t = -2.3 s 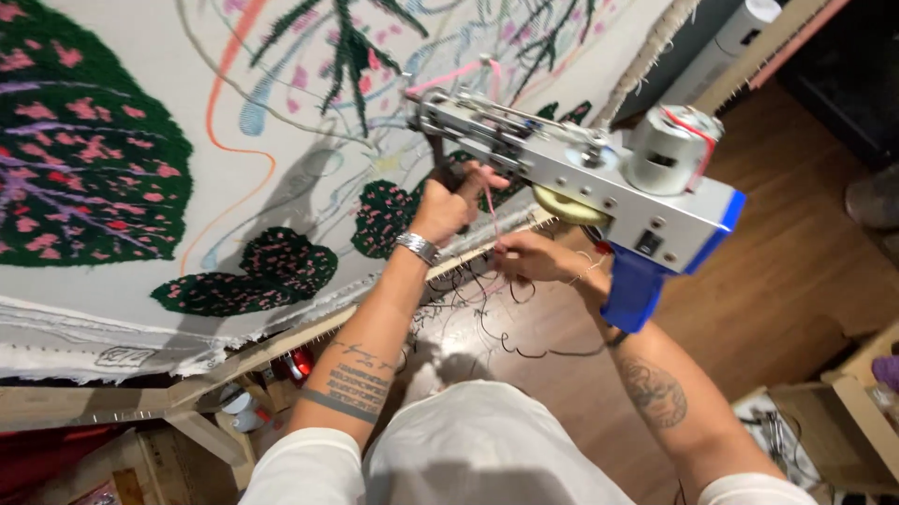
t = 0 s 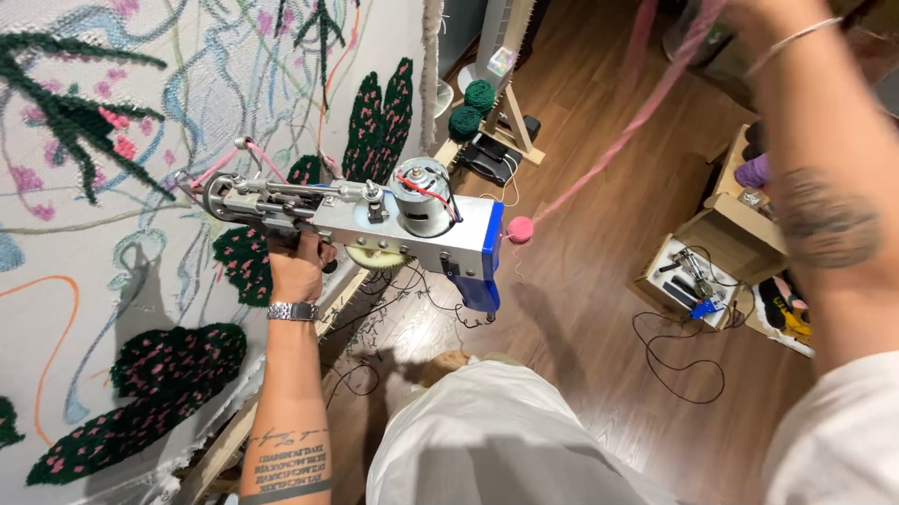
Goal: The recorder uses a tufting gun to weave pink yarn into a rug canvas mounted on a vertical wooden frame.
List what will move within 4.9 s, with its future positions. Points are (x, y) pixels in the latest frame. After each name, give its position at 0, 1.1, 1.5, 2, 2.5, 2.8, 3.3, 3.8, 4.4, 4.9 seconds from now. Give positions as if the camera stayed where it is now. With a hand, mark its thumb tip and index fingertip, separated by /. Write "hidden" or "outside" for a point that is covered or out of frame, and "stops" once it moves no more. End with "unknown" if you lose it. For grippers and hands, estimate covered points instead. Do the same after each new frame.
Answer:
silver and blue tufting gun: (372, 229) (358, 178) (381, 172) (405, 165) (398, 165) (389, 167) (375, 175) (368, 176) (406, 164) (425, 152)
pink yarn strand: (632, 129) (192, 181) (212, 166) (232, 127) (230, 128) (217, 130) (211, 120) (200, 111) (235, 119) (234, 97)
left hand: (312, 217)/(310, 215) (293, 217)/(293, 225) (305, 222)/(313, 214) (309, 195)/(313, 191) (300, 197)/(309, 193) (293, 196)/(304, 193) (285, 192)/(290, 199) (279, 188)/(284, 198) (314, 203)/(312, 190) (313, 182)/(325, 174)
right hand: (612, 31)/(620, 39) (424, 216)/(413, 198) (429, 220)/(431, 213) (448, 221)/(444, 214) (443, 224)/(438, 214) (435, 226)/(426, 216) (423, 242)/(423, 233) (416, 244)/(412, 232) (456, 229)/(453, 212) (474, 218)/(470, 203)

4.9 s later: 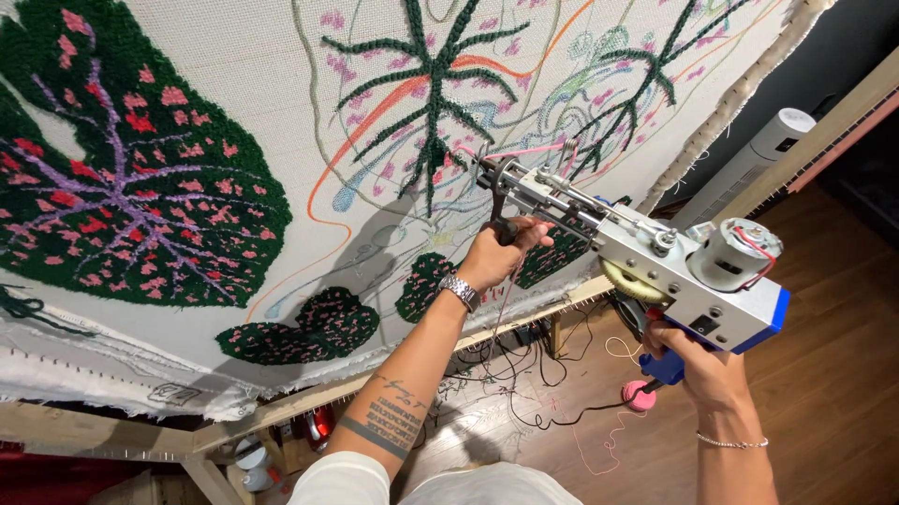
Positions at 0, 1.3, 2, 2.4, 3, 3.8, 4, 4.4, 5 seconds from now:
silver and blue tufting gun: (646, 257) (663, 279) (643, 268) (643, 270) (644, 266) (618, 256) (610, 250) (607, 248) (591, 244)
pink yarn strand: (531, 150) (537, 184) (528, 176) (528, 180) (527, 176) (506, 171) (502, 166) (503, 164) (495, 156)
left hand: (543, 230)/(549, 229) (474, 189)/(477, 198) (535, 275)/(534, 257) (541, 273)/(533, 266) (540, 264)/(538, 255) (526, 268)/(518, 273) (525, 261)/(514, 267) (530, 256)/(522, 249) (523, 239)/(515, 247)
right hand: (657, 330)/(660, 316) (687, 350)/(678, 324) (665, 342)/(637, 321) (664, 342)/(638, 315) (665, 339)/(638, 314) (647, 331)/(627, 302) (633, 321)/(619, 292) (629, 319)/(609, 298) (611, 317)/(608, 306)

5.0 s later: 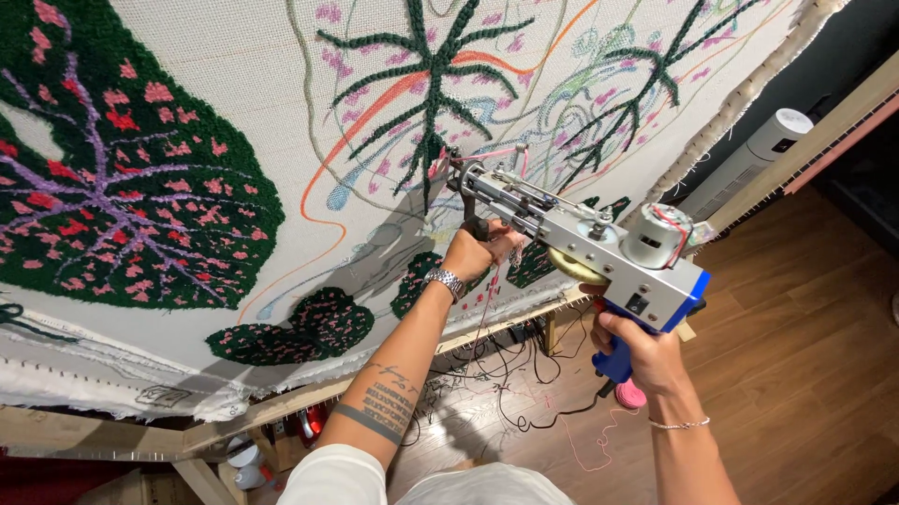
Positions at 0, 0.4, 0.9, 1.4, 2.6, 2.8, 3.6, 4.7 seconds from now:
silver and blue tufting gun: (587, 244) (566, 240) (556, 241) (566, 238) (657, 233) (670, 233) (652, 233) (605, 240)
pink yarn strand: (492, 154) (485, 143) (477, 139) (486, 140) (533, 138) (539, 133) (516, 159) (497, 166)
left hand: (519, 238)/(510, 246) (504, 225)/(489, 228) (499, 224)/(490, 217) (504, 221)/(492, 216) (548, 220)/(550, 219) (554, 221)/(554, 217) (545, 251)/(546, 240) (528, 241)/(526, 240)
right hand: (606, 318)/(603, 307) (581, 317)/(585, 307) (579, 320)/(583, 301) (586, 319)/(586, 295) (683, 310)/(678, 289) (694, 308)/(683, 285) (689, 303)/(676, 279) (640, 307)/(630, 284)

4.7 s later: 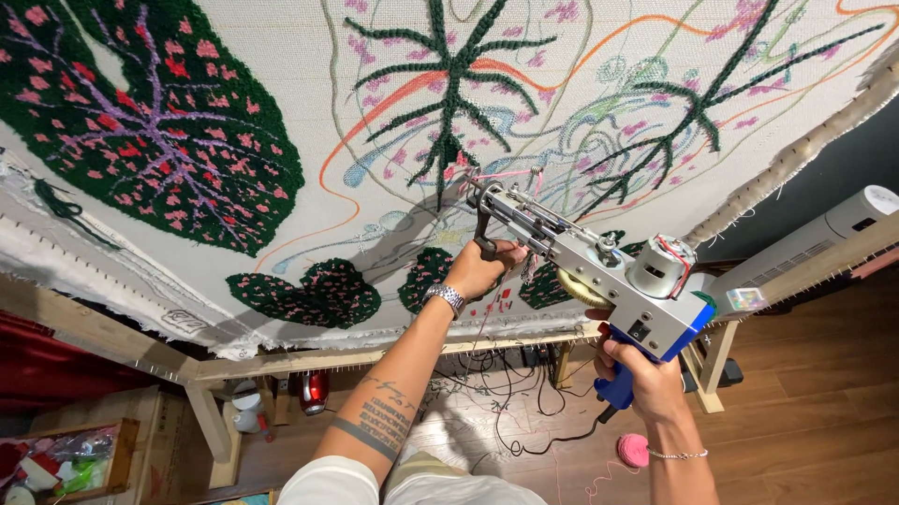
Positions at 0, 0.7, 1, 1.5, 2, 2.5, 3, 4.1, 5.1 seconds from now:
silver and blue tufting gun: (597, 269) (555, 259) (555, 259) (563, 257) (609, 275) (646, 278) (647, 283) (608, 290) (597, 274)
pink yarn strand: (508, 174) (516, 163) (515, 161) (526, 160) (515, 173) (540, 162) (544, 166) (502, 191) (506, 175)
left hand: (522, 254)/(523, 253) (504, 228)/(494, 221) (503, 228)/(495, 223) (505, 228)/(504, 220) (528, 251)/(531, 252) (539, 241)/(542, 237) (451, 176)/(462, 182) (518, 272)/(529, 266) (519, 250)/(516, 242)
right hand: (611, 344)/(608, 318) (556, 322)/(555, 303) (557, 325)/(553, 311) (566, 324)/(563, 310) (621, 350)/(620, 335) (656, 359)/(645, 330) (658, 362)/(654, 334) (637, 365)/(631, 349) (614, 351)/(605, 318)

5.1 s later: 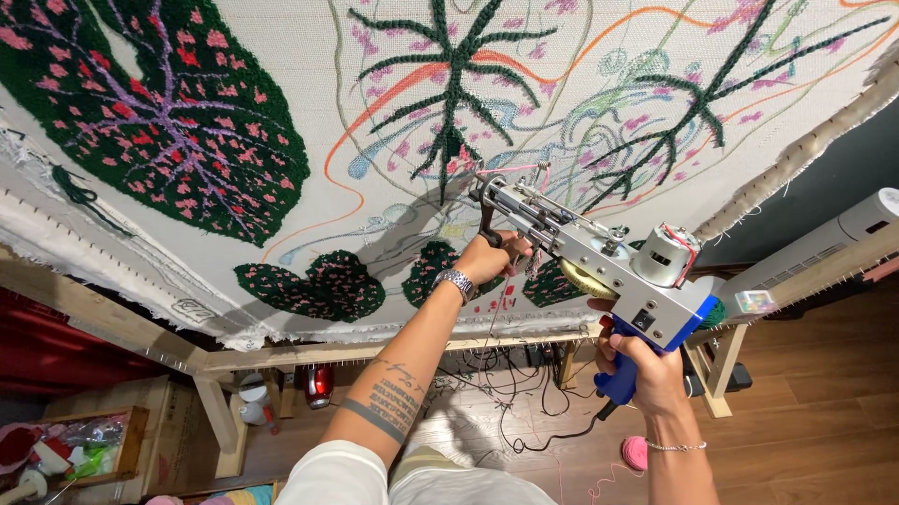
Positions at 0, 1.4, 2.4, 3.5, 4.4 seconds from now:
silver and blue tufting gun: (601, 267) (562, 252) (606, 266) (659, 274) (643, 276)
pink yarn strand: (511, 168) (515, 154) (511, 160) (555, 140) (541, 157)
left hand: (523, 242)/(521, 236) (504, 218)/(504, 222) (516, 248)/(521, 238) (479, 188)/(492, 185) (478, 220)/(474, 229)
right hand: (616, 341)/(607, 309) (565, 318)/(562, 299) (616, 342)/(613, 323) (669, 357)/(655, 329) (662, 359)/(647, 337)

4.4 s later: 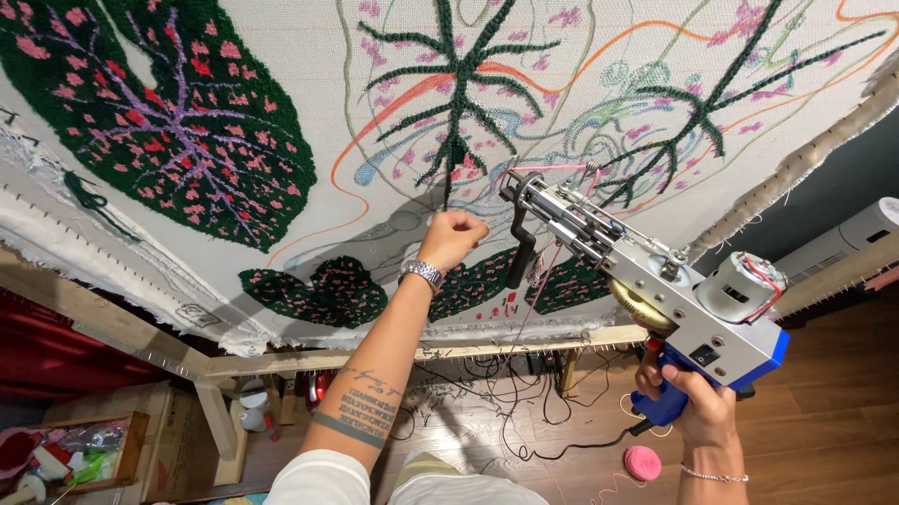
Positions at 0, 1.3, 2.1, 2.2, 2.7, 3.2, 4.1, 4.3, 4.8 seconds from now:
silver and blue tufting gun: (653, 288) (627, 278) (614, 275) (613, 275) (584, 264) (583, 265) (626, 275) (644, 283) (648, 282)
pink yarn strand: (552, 168) (531, 179) (528, 178) (527, 177) (521, 162) (520, 160) (532, 169) (548, 177) (545, 167)
left hand: (487, 229)/(482, 237) (544, 266)/(541, 272) (541, 265)/(536, 262) (541, 263)/(539, 262) (528, 238)/(518, 229) (518, 242)/(515, 228) (547, 256)/(542, 248) (556, 254)/(560, 254) (560, 257)/(551, 255)
right hand: (672, 370)/(657, 348) (644, 356)/(636, 329) (632, 350)/(618, 319) (629, 348)/(619, 314) (588, 333)/(584, 311) (591, 331)/(586, 311) (640, 356)/(628, 332) (663, 369)/(651, 337) (665, 365)/(660, 330)

